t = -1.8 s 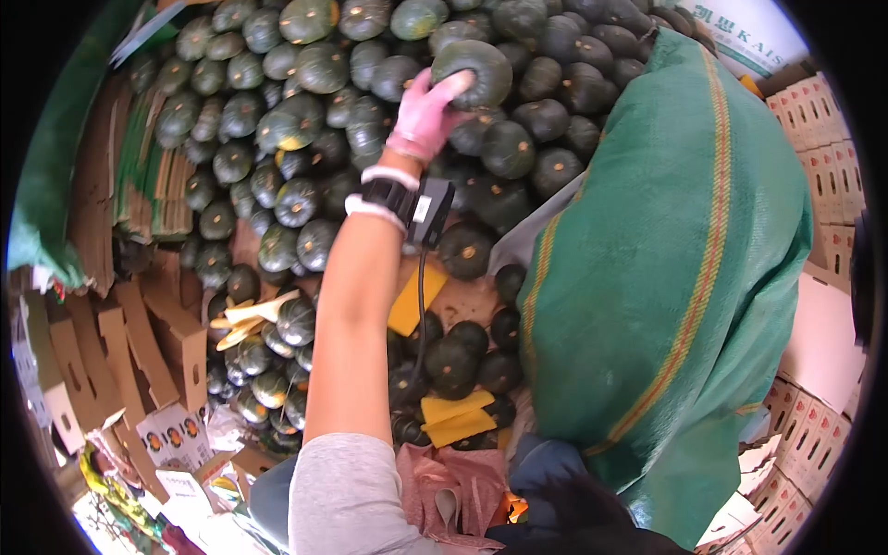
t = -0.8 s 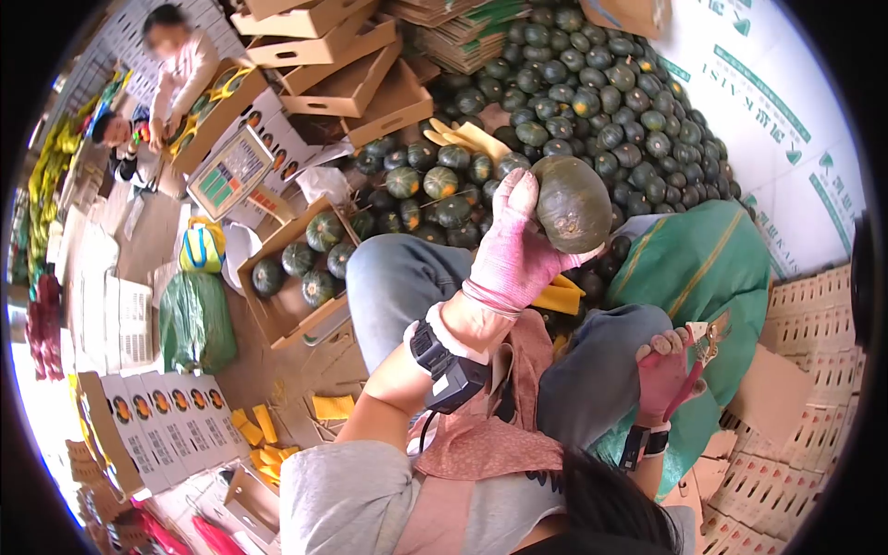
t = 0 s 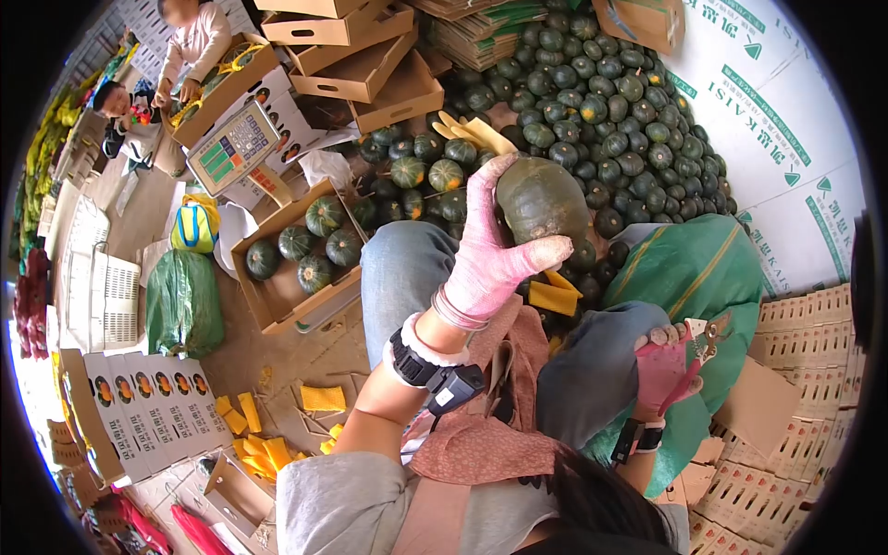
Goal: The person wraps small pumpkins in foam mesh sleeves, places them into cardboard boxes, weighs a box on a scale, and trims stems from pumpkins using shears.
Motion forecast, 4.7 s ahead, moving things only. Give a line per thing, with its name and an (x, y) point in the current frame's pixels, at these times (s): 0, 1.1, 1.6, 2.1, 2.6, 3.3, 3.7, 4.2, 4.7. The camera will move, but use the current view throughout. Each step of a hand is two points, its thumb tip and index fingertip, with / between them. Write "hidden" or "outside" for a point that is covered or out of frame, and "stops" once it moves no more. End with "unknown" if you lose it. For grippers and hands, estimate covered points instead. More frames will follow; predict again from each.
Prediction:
dull green pumpkin: (542, 205) (289, 312) (355, 365) (28, 248) hidden hidden hidden hidden hidden
red-handled pruning shears: (701, 347) (662, 300) hidden hidden hidden hidden hidden hidden (731, 358)
left hand: (571, 251)/(519, 161) (254, 324)/(276, 284) (328, 360)/(349, 345) (57, 377)/(55, 340) (262, 261)/(274, 266) (395, 274)/(397, 273) (401, 269)/(403, 266) (414, 274)/(414, 271) (431, 224)/(430, 203)
right hand: (698, 383)/(685, 331) (489, 336)/(459, 316) (342, 363)/(335, 350) (384, 332)/(371, 319) (637, 320)/(603, 296) (693, 322)/(668, 302) (678, 304)/(651, 285) (676, 294)/(649, 275) (719, 393)/(702, 361)

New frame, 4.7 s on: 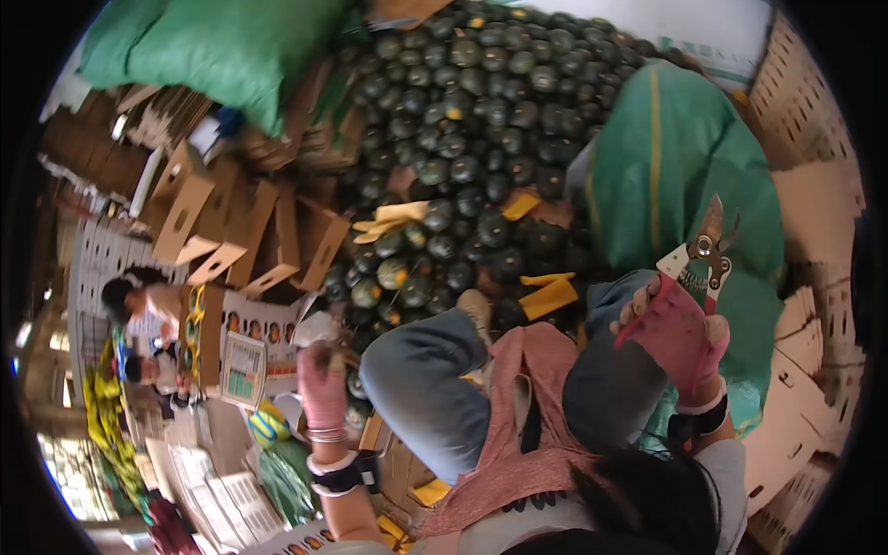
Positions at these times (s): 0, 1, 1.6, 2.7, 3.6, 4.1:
red-handled pruning shears: (702, 257) hidden (699, 234) (431, 318) (477, 226) (489, 247)
large dark green pumpkin: hidden (494, 107) (458, 176) (309, 367) hidden hidden
left hand: (337, 355)/(328, 341) (510, 114)/(488, 98) (415, 187)/(449, 153) (304, 408)/(284, 332) (350, 378)/(321, 374) (352, 391)/(305, 381)
right hand: (710, 320)/(661, 295) (704, 225)/(675, 228) (731, 267)/(689, 269) (444, 358)/(443, 334) (502, 258)/(488, 228) (508, 285)/(499, 251)

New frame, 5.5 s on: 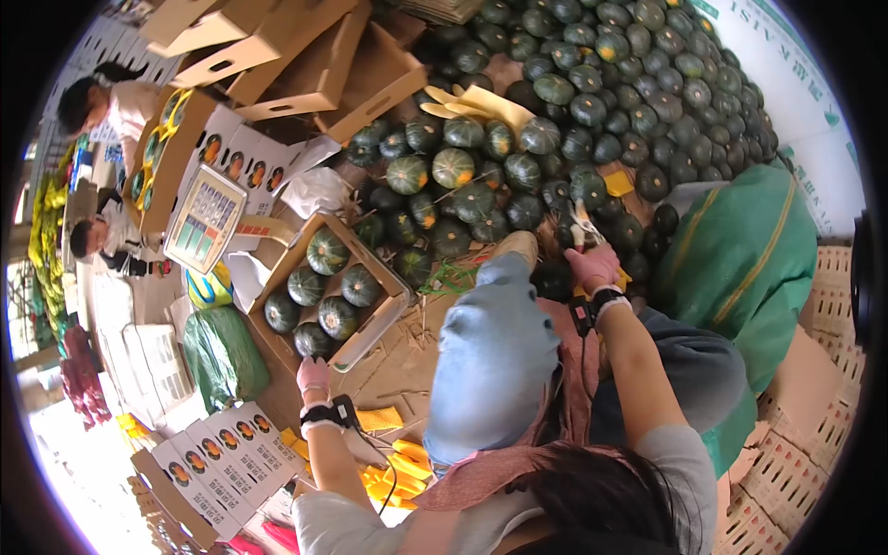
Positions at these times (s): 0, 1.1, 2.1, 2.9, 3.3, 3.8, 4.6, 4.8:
red-handled pruning shears: (583, 232) (553, 221) hidden hidden hidden hidden hidden hidden
yellow foam mesh sleeve: hidden (605, 297) (585, 537) (428, 177) (425, 175) (424, 94) (325, 422) (279, 455)
left hand: (319, 356)/(315, 361) (382, 402)/(368, 390) outside (409, 549)/(406, 553) (471, 522)/(476, 521) (385, 489)/(386, 500) (328, 467)/(333, 466) (296, 488)/(288, 469)
right hand: (570, 253)/(599, 252) (585, 298)/(586, 291) (616, 525)/(667, 516) (408, 188)/(404, 159) (422, 164)/(425, 143) (372, 97)/(362, 67) (332, 431)/(324, 430) (292, 453)/(279, 451)

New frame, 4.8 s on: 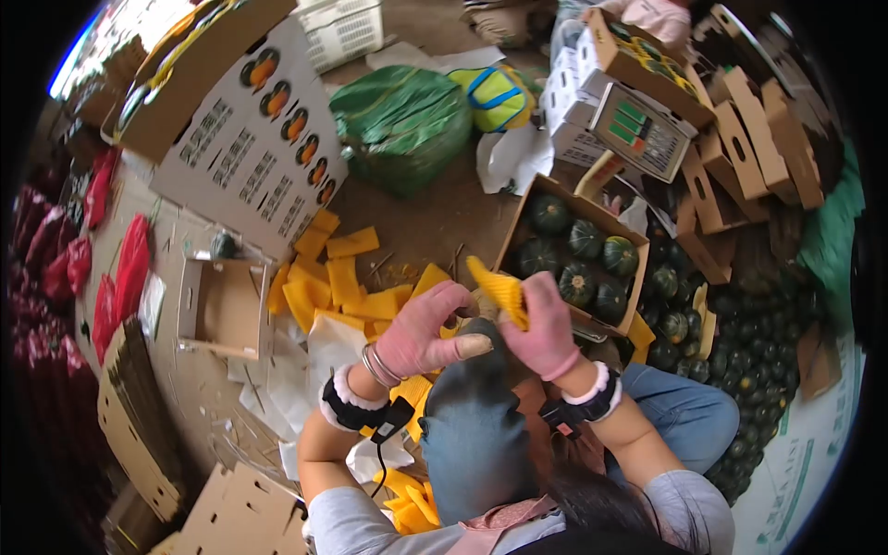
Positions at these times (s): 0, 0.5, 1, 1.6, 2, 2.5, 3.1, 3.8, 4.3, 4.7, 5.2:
striped green pumpkin: (586, 239) (586, 239) (586, 239) (586, 239) (586, 239) (583, 254) (549, 264) (554, 260) (582, 243) stops
yellow foam mesh sleeve: (499, 291) (586, 300) (671, 367) (601, 302) (585, 292) (583, 253) (548, 252) (551, 255) (578, 241) stops
left hand: (485, 346)/(472, 309) (579, 310)/(571, 291) (675, 365)/(668, 350) (611, 296)/(605, 293) (578, 244)/(580, 264) (592, 227)/(590, 222) (529, 237)/(526, 234) (550, 258)/(547, 235) (569, 245)/(565, 235) (407, 306)/(378, 297) (442, 285)/(434, 291)
right hand: (508, 310)/(522, 295) (597, 302)/(611, 284) (672, 371)/(680, 349) (602, 296)/(606, 287) (616, 291)/(600, 283) (595, 250)/(589, 246) (570, 238)/(570, 242) (573, 268)/(568, 241) (566, 258)/(595, 218) (570, 255)/(579, 216) (515, 306)/(522, 297)

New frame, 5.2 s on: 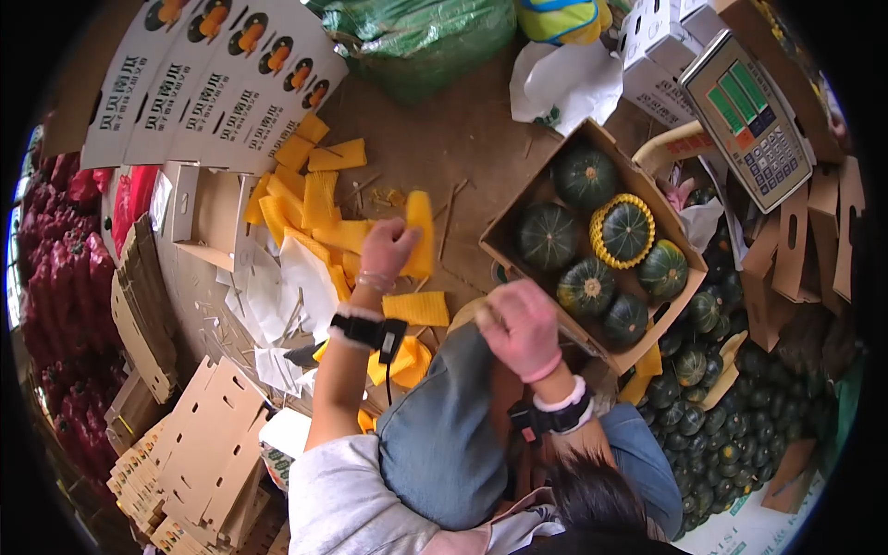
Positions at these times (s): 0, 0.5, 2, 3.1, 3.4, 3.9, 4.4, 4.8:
large dark green pumpkin: (547, 236) (547, 236) (547, 236) (592, 296) (589, 286) (602, 284) (627, 299) (669, 345)
yellow foam mesh sleeve: (418, 233) (540, 258) (540, 336) (597, 285) (587, 288) (601, 285) (626, 296) (671, 348)
left hand: (420, 234)/(411, 236) (510, 283)/(521, 246) (535, 277)/(541, 281) (586, 250)/(583, 247) (572, 232)/(566, 224) (584, 314)/(608, 245) (581, 364)/(642, 271) (602, 318)/(609, 313)
right hand: (478, 311)/(493, 303) (540, 270)/(564, 259) (588, 337)/(560, 327) (632, 275)/(631, 277) (645, 269)/(654, 273) (611, 321)/(635, 278) (612, 345)/(657, 288) (676, 377)/(692, 323)

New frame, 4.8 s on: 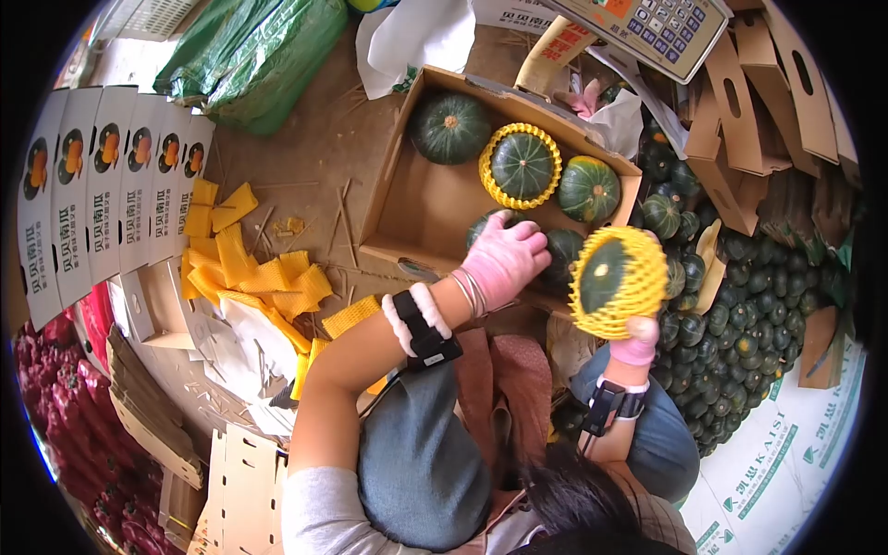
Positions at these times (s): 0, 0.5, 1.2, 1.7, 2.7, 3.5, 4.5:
large dark green pumpkin: (615, 279) (502, 243) (494, 237) (494, 237) (494, 237) (494, 237) hidden
mottled green pumpkin: (493, 233) (421, 199) (421, 199) (421, 199) (421, 199) (417, 205) (493, 236)
yellow foam mesh sleeve: (617, 282) (495, 248) (493, 238) (493, 238) (493, 238) (493, 238) hidden
yellow foam mesh sleeve: (305, 290) (305, 290) (307, 284) (366, 287) (418, 336) (436, 221) (497, 251)
left hand: (530, 270)/(537, 261) (410, 266)/(417, 261) (307, 282)/(298, 275) (358, 326)/(356, 274) (406, 353)/(407, 333) (406, 205)/(396, 204) (463, 221)/(460, 202)
right hand: (629, 318)/(638, 242) (487, 278)/(500, 196) (438, 260)/(467, 211) (355, 317)/(373, 301) (442, 319)/(437, 307) (437, 185)/(434, 183) (524, 242)/(518, 225)

